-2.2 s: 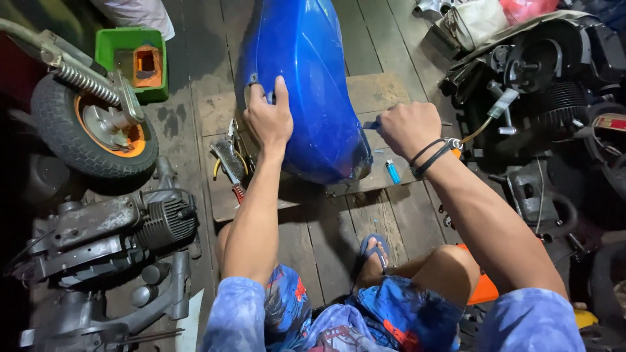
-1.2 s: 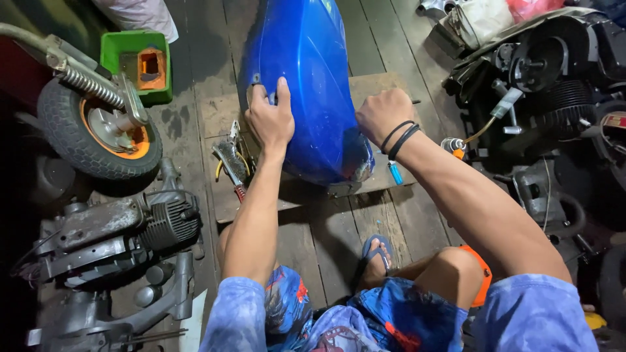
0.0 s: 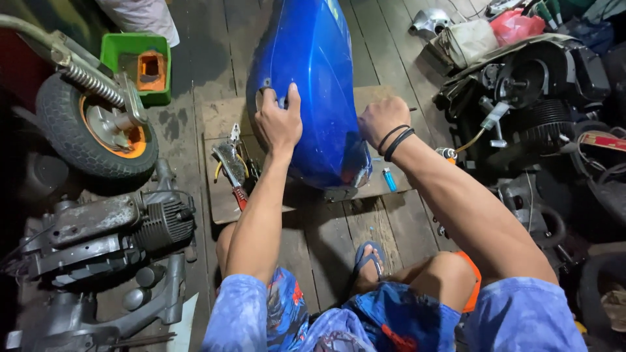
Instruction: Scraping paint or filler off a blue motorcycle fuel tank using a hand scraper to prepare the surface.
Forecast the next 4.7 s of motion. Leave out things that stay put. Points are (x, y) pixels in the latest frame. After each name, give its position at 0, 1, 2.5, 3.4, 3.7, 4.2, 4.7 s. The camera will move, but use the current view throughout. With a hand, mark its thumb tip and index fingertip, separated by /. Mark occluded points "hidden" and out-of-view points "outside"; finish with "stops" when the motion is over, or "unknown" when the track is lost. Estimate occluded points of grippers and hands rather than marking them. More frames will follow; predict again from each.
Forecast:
blue motorcycle fuel tank: (309, 91) (306, 89) (292, 86) (299, 91) stops
flat metal hand scraper: (372, 116) (385, 135) (378, 157) (359, 162) (363, 157) (360, 160) (358, 159)
left hand: (294, 83)/(285, 105) (288, 85)/(278, 107) (248, 89)/(244, 115) (258, 95)/(254, 116) (258, 91)/(256, 114) stops
right hand: (375, 122)/(379, 127) (389, 134)/(389, 135) (383, 163)/(385, 155) (368, 171)/(360, 156) (365, 164)/(362, 149) stops

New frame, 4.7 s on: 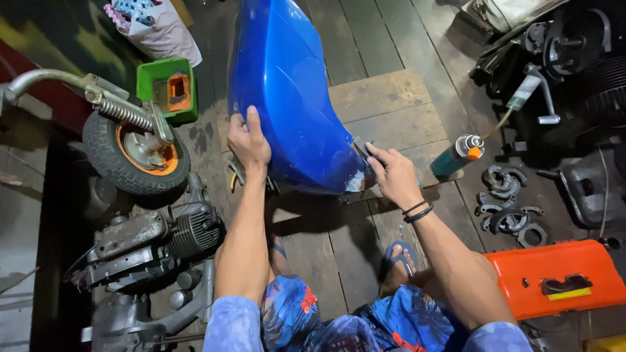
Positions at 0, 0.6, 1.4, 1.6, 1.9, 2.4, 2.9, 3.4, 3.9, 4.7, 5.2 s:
flat metal hand scraper: (365, 155) (366, 154) (376, 141) (362, 141) (361, 139) (394, 128) (390, 164) (373, 166) (370, 168) (365, 157) (364, 156)
left hand: (251, 104)/(254, 126) (251, 104)/(255, 127) (247, 104)/(252, 128) (249, 107)/(252, 131) (250, 107)/(252, 131) (247, 106)/(249, 126) (242, 104)/(244, 130) (239, 106)/(240, 132) (240, 108)/(243, 130) (246, 109)/(247, 132) (255, 108)/(254, 132)
right hand: (371, 160)/(367, 148) (371, 160)/(367, 147) (373, 153)/(373, 140) (364, 155)/(360, 139) (362, 149)/(361, 140) (383, 146)/(400, 136) (396, 172)/(396, 161) (380, 174)/(375, 161) (375, 171)/(373, 163) (370, 162)/(380, 164) (362, 157)/(373, 161)

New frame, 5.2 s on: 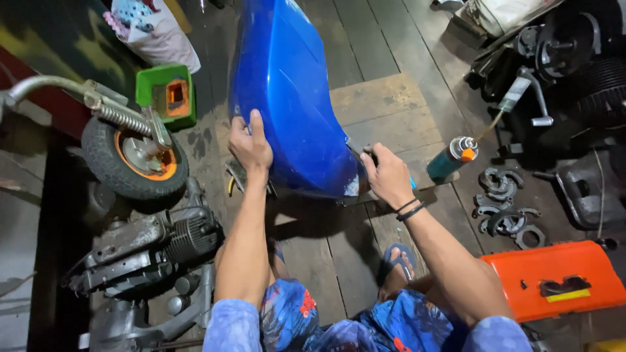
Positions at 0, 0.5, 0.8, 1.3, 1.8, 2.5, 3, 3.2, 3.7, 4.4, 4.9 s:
blue motorcycle fuel tank: (287, 97) (285, 96) (286, 98) (291, 96) (301, 99) (316, 103) (307, 106) (295, 104) (269, 101) (271, 99) (278, 96)
flat metal hand scraper: (362, 154) (365, 151) (362, 150) (372, 155) (383, 135) (408, 158) (405, 151) (402, 151) (412, 151) (427, 146) (394, 155)
left hand: (255, 107)/(254, 130) (250, 107)/(252, 130) (255, 107)/(254, 127) (257, 112)/(259, 130) (261, 117)/(264, 134) (278, 126)/(277, 136) (261, 121)/(268, 135) (242, 112)/(256, 127) (206, 111)/(228, 118) (211, 112)/(235, 132) (230, 107)/(244, 134)
right hand: (360, 155)/(371, 160) (368, 157)/(377, 160) (363, 153)/(371, 158) (374, 160)/(386, 162) (384, 140)/(387, 136) (407, 164)/(413, 159) (408, 156)/(411, 152) (403, 158)/(409, 154) (413, 157)/(417, 152) (422, 155)/(433, 140) (397, 167)/(394, 152)

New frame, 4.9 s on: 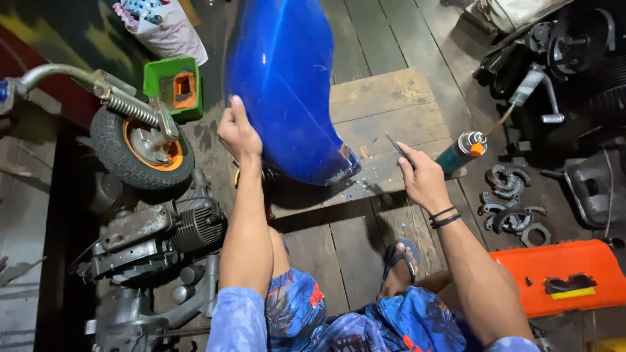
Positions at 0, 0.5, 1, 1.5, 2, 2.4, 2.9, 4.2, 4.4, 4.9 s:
flat metal hand scraper: (398, 148) (378, 160) (363, 155) (363, 156) (369, 164) (372, 157) (361, 154) (446, 103) (537, 52) (394, 144)
left hand: (236, 97)/(249, 125) (236, 95)/(246, 121) (233, 97)/(245, 122) (229, 96)/(245, 122) (231, 93)/(243, 119) (223, 95)/(240, 121) (229, 95)/(242, 120) (249, 95)/(259, 118) (252, 101)/(261, 114) (246, 103)/(259, 124)
right hand: (401, 160)/(399, 145) (386, 173)/(381, 158) (377, 170)/(364, 149) (378, 171)/(364, 152) (382, 179)/(372, 162) (383, 174)/(372, 154) (375, 171)/(364, 150) (448, 117)/(449, 107) (516, 87)/(528, 62) (400, 147)/(403, 159)

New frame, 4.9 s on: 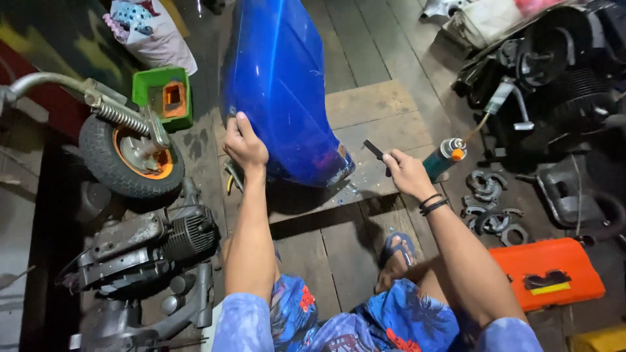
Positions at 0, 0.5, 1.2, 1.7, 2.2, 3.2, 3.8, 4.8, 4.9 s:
blue motorcycle fuel tank: (279, 92) (278, 91) (279, 85) (286, 83) (287, 85) (307, 83) (293, 82) stops
flat metal hand scraper: (378, 153) (366, 145) (368, 151) (368, 158) (379, 146) (384, 137) (378, 151) (391, 171) (378, 178)
left hand: (238, 113)/(250, 133) (235, 116)/(247, 136) (234, 110)/(247, 132) (245, 92)/(252, 116) (250, 103)/(255, 125) (280, 106)/(279, 116) (258, 106)/(259, 125) (262, 110)/(263, 127) (265, 110)/(265, 126)
right hand: (384, 155)/(387, 167) (375, 146)/(379, 156) (376, 151)/(382, 161) (375, 157)/(381, 165) (383, 151)/(390, 156) (392, 139)/(394, 151) (381, 154)/(390, 159) (391, 177)/(392, 171) (385, 185)/(388, 182)

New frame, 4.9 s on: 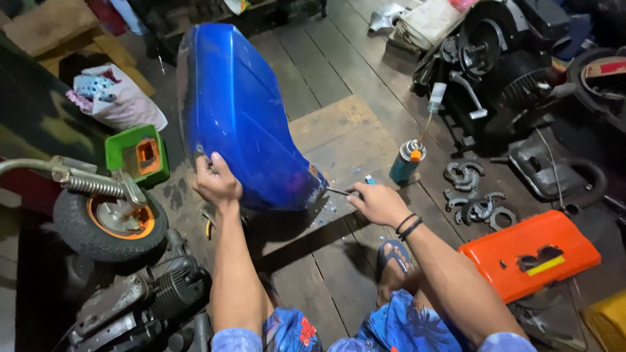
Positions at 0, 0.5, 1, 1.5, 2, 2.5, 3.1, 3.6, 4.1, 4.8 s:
blue motorcycle fuel tank: (241, 122) (236, 119) (230, 126) (234, 131) (236, 123) (235, 131) (236, 124) (232, 116) (225, 115) (226, 121)
flat metal hand scraper: (343, 193) (345, 196) (351, 180) (348, 161) (349, 161) (353, 167) (346, 164) (339, 165) (348, 167) (331, 166)
left hand: (215, 152)/(220, 166) (207, 153)/(214, 166) (202, 161)/(216, 168) (201, 163)/(219, 175) (206, 162)/(221, 174) (210, 162)/(219, 177) (215, 156)/(218, 170) (204, 142)/(215, 157) (195, 137)/(207, 155) (192, 142)/(204, 162)
right hand: (350, 198)/(354, 194) (349, 204)/(359, 200) (355, 190)/(360, 180) (348, 171)/(360, 168) (351, 170)/(357, 163) (357, 177)/(360, 165) (349, 174)/(352, 162) (340, 169)/(342, 163) (347, 170)/(342, 160) (332, 172)/(326, 158)

